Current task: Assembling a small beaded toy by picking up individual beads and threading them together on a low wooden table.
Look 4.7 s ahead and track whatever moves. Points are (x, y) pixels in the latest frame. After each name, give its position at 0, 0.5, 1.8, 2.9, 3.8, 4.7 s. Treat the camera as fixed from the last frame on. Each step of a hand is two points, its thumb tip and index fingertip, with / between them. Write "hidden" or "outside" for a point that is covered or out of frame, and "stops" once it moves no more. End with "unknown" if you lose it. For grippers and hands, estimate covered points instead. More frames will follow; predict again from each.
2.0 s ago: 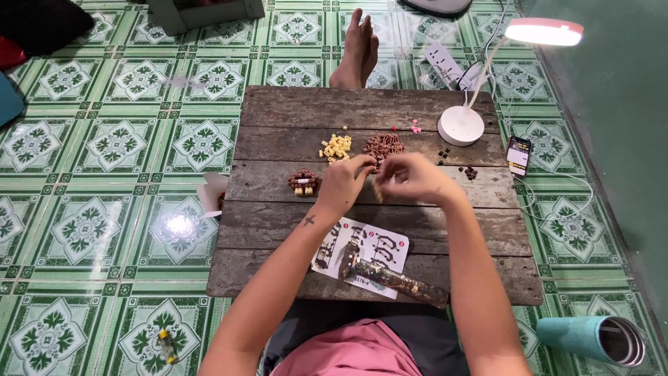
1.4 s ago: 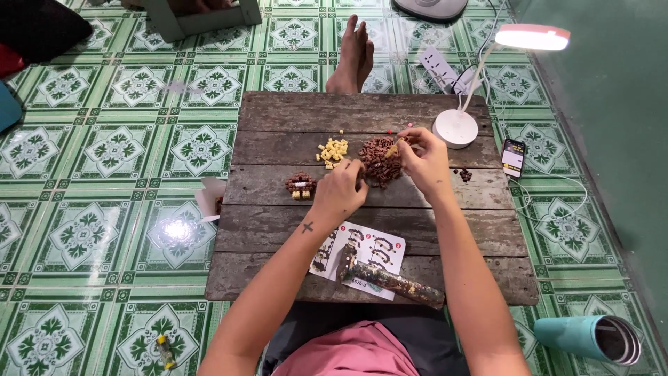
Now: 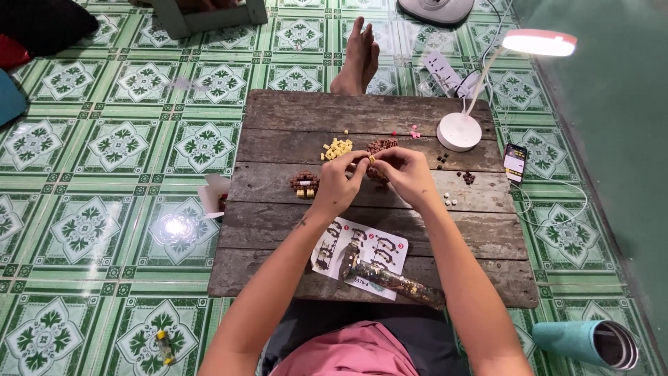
curved brown bead strip: (371, 164) (367, 158) (367, 163) (361, 190) stops
small yellow bead piece: (372, 159) (374, 155) (373, 160) (364, 161) (369, 166) (357, 155)

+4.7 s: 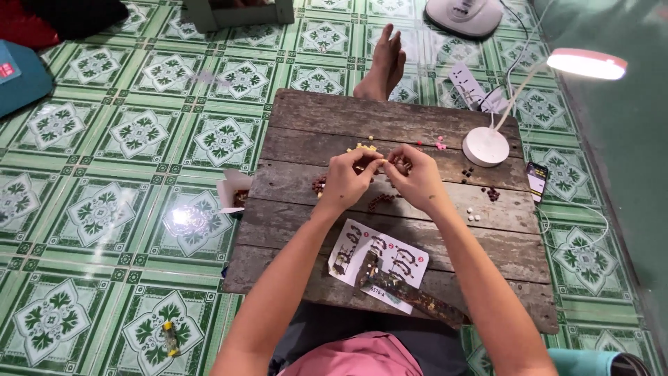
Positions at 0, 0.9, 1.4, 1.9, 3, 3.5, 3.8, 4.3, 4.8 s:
curved brown bead strip: (381, 200) (381, 200) (381, 200) (404, 180) (400, 169) (400, 175) (396, 172) (397, 175) (398, 178)
left hand: (380, 160)/(382, 158) (342, 152)/(342, 149) (351, 172)/(344, 143) (388, 176)/(391, 169) (389, 169)/(393, 163) (392, 174)/(399, 165) (393, 174)/(397, 163) (389, 174)/(391, 165) (394, 175)/(401, 164)
right hand: (386, 169)/(387, 165) (360, 152)/(358, 150) (393, 198)/(392, 186) (401, 186)/(400, 175) (410, 170)/(408, 165) (404, 173)/(404, 163) (409, 166)/(410, 154) (404, 174)/(401, 168) (401, 176)/(398, 168)

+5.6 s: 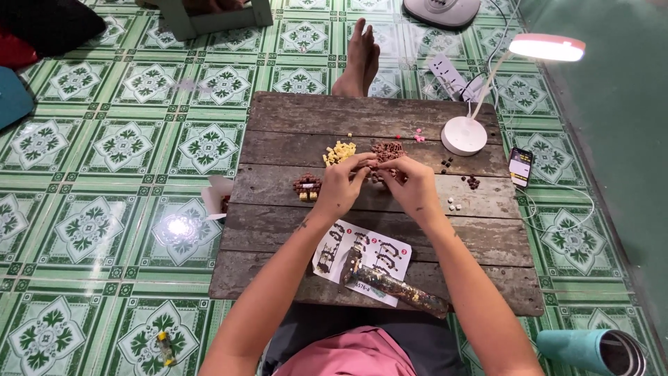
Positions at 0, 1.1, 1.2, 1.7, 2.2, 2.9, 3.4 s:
partly built brown and yellow toy: (307, 187) (307, 187) (307, 187) (307, 187) (307, 187) (309, 184) (360, 166)
curved brown bead strip: (376, 169) (376, 172) (377, 171) (376, 173) (383, 175) (391, 178) (389, 174)
left hand: (367, 169)/(377, 155) (373, 168)/(376, 160) (374, 169)/(378, 160) (370, 170)/(372, 164) (369, 167)/(375, 170) (317, 196)/(312, 174) (364, 184)/(372, 152)

